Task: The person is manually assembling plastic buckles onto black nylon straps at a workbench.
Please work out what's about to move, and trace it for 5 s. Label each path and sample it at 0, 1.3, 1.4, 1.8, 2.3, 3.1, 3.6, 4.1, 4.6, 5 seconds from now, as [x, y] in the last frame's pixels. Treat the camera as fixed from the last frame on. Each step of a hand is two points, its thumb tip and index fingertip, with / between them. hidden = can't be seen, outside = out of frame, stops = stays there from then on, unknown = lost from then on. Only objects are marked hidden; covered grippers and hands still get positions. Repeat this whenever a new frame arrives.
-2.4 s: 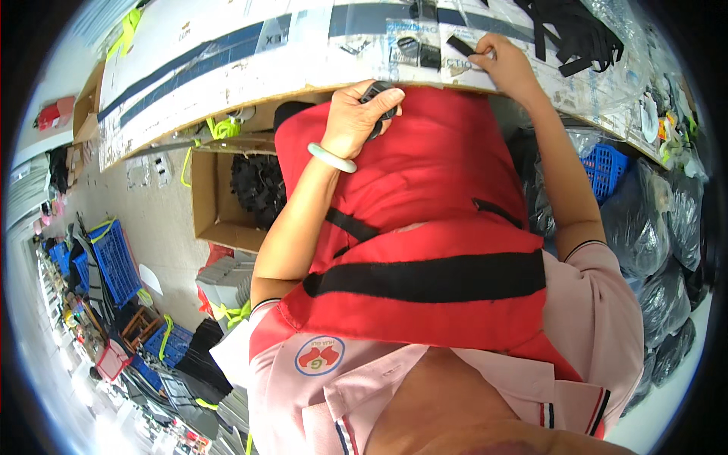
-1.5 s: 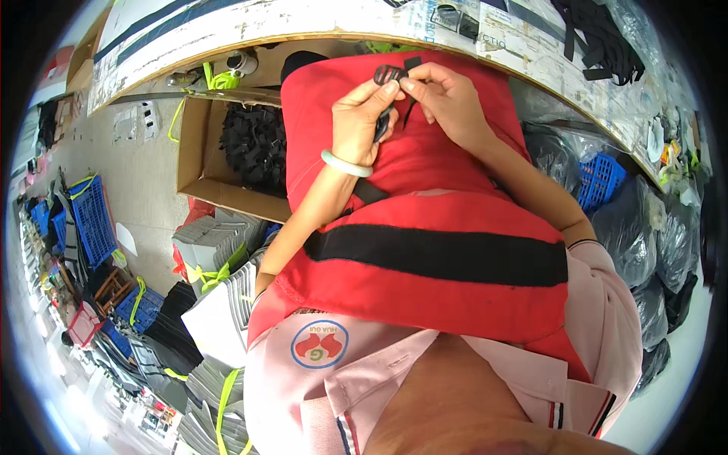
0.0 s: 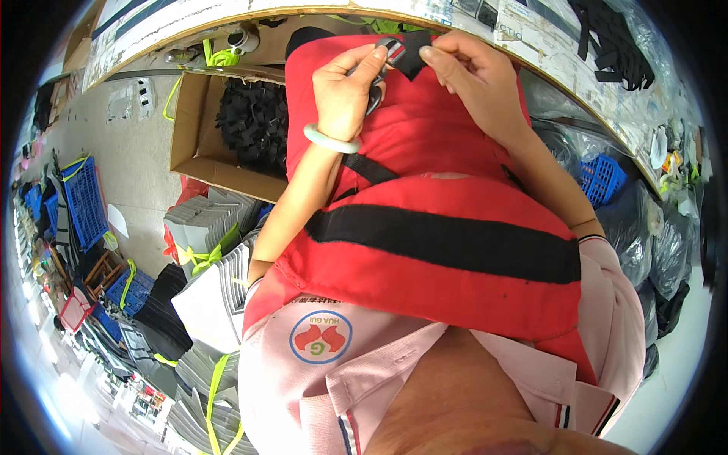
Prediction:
black nylon strap: hidden hidden hidden hidden hidden [528, 66] [539, 61] [446, 89] [421, 71] [425, 55]
black plastic buckle: hidden hidden hidden [369, 89] [335, 76] [367, 79] [390, 77] [422, 54] [413, 55] [402, 50]
handful of black plastic buckles: [373, 98] [237, 176] [257, 167] [328, 121] [342, 107] [357, 108] [372, 107] [387, 78] [368, 75] [378, 92]
left hand: [383, 52]/[386, 49] [224, 133]/[220, 119] [241, 132]/[247, 119] [324, 80]/[344, 69] [327, 83]/[346, 80] [357, 81]/[368, 86] [378, 76]/[388, 80] [418, 71]/[420, 61] [403, 70]/[404, 60] [395, 53]/[397, 48]
right hand: [428, 58]/[430, 64] [371, 103]/[362, 96] [358, 112]/[348, 107] [387, 85]/[381, 90] [545, 22]/[548, 14] [530, 6]/outside [541, 72]/[538, 58] [446, 63]/[439, 78] [432, 56]/[416, 55] [438, 55]/[441, 63]

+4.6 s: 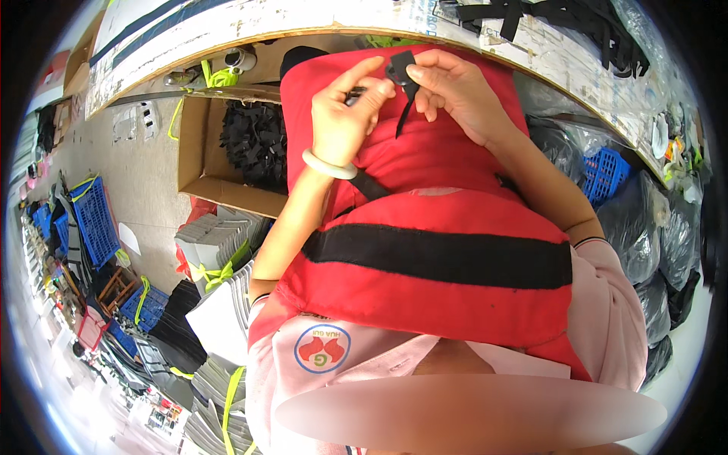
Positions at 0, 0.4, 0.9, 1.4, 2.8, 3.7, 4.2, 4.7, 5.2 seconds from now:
black nylon strap: [407, 85] [409, 69] [396, 101] [381, 105] hidden hidden hidden hidden hidden
black plastic buckle: [396, 72] [384, 67] [397, 91] [381, 127] hidden hidden hidden hidden hidden
black nylon strap: hidden hidden hidden hidden [383, 102] [375, 102] [372, 84] [367, 99] [367, 101]
black plastic buckle: hidden hidden hidden hidden [369, 109] [370, 93] [352, 80] [368, 94] [370, 118]
handful of black plastic buckles: [354, 96] [365, 112] [347, 112] [333, 139] hidden hidden hidden hidden hidden
left hand: [387, 87]/[388, 77] [378, 72]/[380, 65] [389, 102]/[389, 88] [370, 134]/[376, 124] [364, 112]/[374, 105] [362, 103]/[364, 87] [346, 85]/[354, 78] [360, 104]/[361, 91] [360, 121]/[365, 111]
right hand: [414, 71]/[400, 71] [417, 71]/[422, 78] [409, 74]/[404, 85] [388, 91]/[388, 83] [383, 111]/[376, 108] [381, 76]/[369, 85] [381, 86]/[386, 93] [380, 83]/[378, 91] [378, 76]/[379, 75]

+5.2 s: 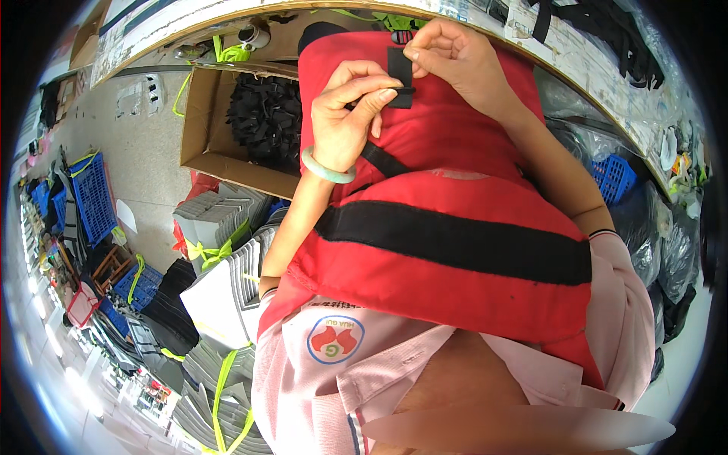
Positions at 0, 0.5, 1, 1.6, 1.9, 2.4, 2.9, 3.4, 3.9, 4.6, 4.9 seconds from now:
black plastic buckle: [402, 36] [402, 36] hidden hidden hidden [366, 30] [418, 36] [418, 43] [414, 42] [414, 47] [422, 61]
black nylon strap: hidden hidden hidden hidden hidden [562, 19] [451, 78] [428, 57] [431, 64] [427, 72] [422, 66]
left hand: [391, 94]/[397, 83] [249, 125]/[248, 113] [388, 47]/[387, 49] [382, 57]/[377, 52] [379, 54]/[376, 45] [368, 39]/[368, 40] [417, 49]/[420, 45] [412, 58]/[414, 47] [402, 42]/[408, 35] [410, 61]/[404, 43] [413, 77]/[414, 60]
right hand: [413, 52]/[412, 51] [396, 122]/[389, 113] [431, 110]/[426, 104] [537, 43]/[536, 27] [536, 55]/[535, 38] [585, 9]/outside [438, 52]/[434, 62] [439, 43]/[426, 44] [440, 58]/[442, 68] [433, 64]/[436, 76] [439, 50]/[431, 57]

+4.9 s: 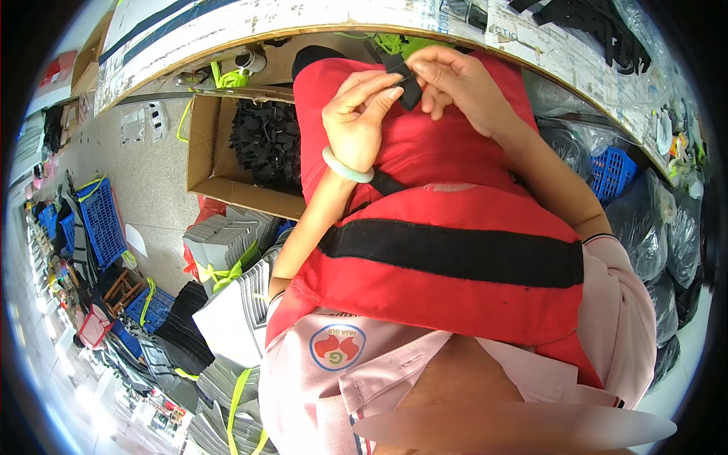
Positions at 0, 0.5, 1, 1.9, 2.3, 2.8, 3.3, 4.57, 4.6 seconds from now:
black plastic buckle: [404, 78] [400, 104] hidden hidden hidden hidden hidden hidden hidden
handful of black plastic buckles: hidden hidden hidden [454, 12] [444, 1] outside hidden [398, 66] [401, 71]
left hand: [398, 94]/[397, 78] [390, 111]/[395, 100] [317, 99]/[307, 62] [450, 22]/[470, 4] outside [414, 8]/outside outside [402, 30]/[420, 30] [404, 39]/[425, 40]
right hand: [419, 65]/[413, 73] [403, 80]/[399, 65] [469, 26]/[465, 18] [475, 33]/[474, 26] [463, 51]/[462, 30] outside [467, 6]/outside [451, 53]/[452, 67] [452, 56]/[455, 72]

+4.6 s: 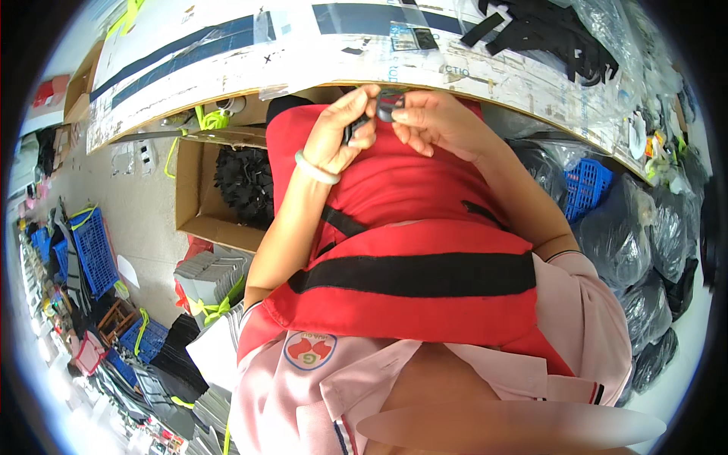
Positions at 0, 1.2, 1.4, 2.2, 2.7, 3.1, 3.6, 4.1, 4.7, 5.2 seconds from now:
black nylon strap: [482, 30] [419, 130] [423, 139] [382, 123] [381, 128] [375, 147] [275, 180] hidden hidden hidden
black plastic buckle: [390, 106] [372, 96] [379, 99] [368, 113] [369, 109] [377, 135] [274, 195] hidden hidden hidden
black nylon strap: hidden hidden hidden hidden hidden hidden hidden [495, 54] [542, 38] [392, 146]
black plastic buckle: hidden hidden hidden hidden hidden hidden hidden hidden [335, 130] [364, 127]
handful of black plastic buckles: [355, 127] [369, 137] [356, 129] [359, 145] [340, 132] [334, 155] [294, 175] [268, 190] [325, 147] [342, 141]
left hand: [357, 96]/[378, 93] [371, 104]/[384, 107] [379, 111]/[389, 111] [360, 117]/[374, 117] [364, 116]/[362, 105] [366, 143]/[370, 133] [262, 199]/[265, 188] [256, 174]/[261, 164] [345, 137]/[345, 134] [367, 139]/[363, 133]
right hand: [399, 110]/[404, 124] [398, 104]/[393, 103] [400, 108]/[399, 120] [380, 113]/[375, 107] [384, 120]/[390, 126] [383, 124]/[378, 127] [367, 143]/[357, 135] [479, 86]/[482, 67] [562, 35]/[558, 31] [382, 129]/[382, 132]

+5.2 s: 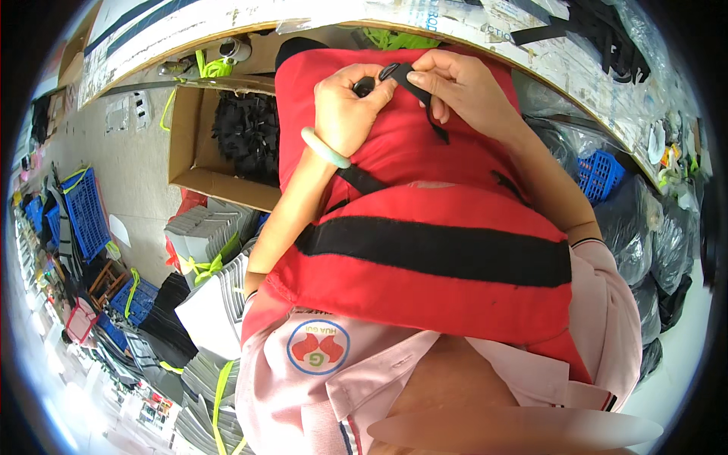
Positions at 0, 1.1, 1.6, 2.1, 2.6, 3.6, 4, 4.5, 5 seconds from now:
black nylon strap: [423, 96] [399, 87] [395, 85] [389, 87] hidden hidden hidden hidden hidden
black plastic buckle: [390, 73] [382, 76] [385, 68] [392, 97] hidden hidden hidden hidden hidden
black nylon strap: [537, 34] [537, 34] [537, 34] [537, 34] [537, 34] [379, 94] [383, 90] [394, 91] [391, 100]
black plastic buckle: hidden hidden hidden hidden hidden [380, 112] [368, 95] [367, 63] [366, 67]
handful of black plastic buckles: [363, 86] [361, 116] [353, 91] [345, 112] [222, 197] [390, 150] [360, 128] [360, 111] hidden
left hand: [392, 86]/[388, 79] [370, 76]/[380, 77] [380, 81]/[381, 70] [381, 103]/[387, 93] [211, 169]/[208, 156] [409, 128]/[411, 97] [359, 100]/[372, 103] [366, 79]/[379, 86] [362, 81]/[354, 85]
right hand: [415, 74]/[411, 80] [394, 77]/[383, 77] [396, 73]/[398, 80] [400, 65]/[392, 65] [484, 38]/[481, 27] [389, 105]/[379, 101] [388, 107]/[386, 97] [395, 79]/[390, 91] [385, 61]/[385, 74]

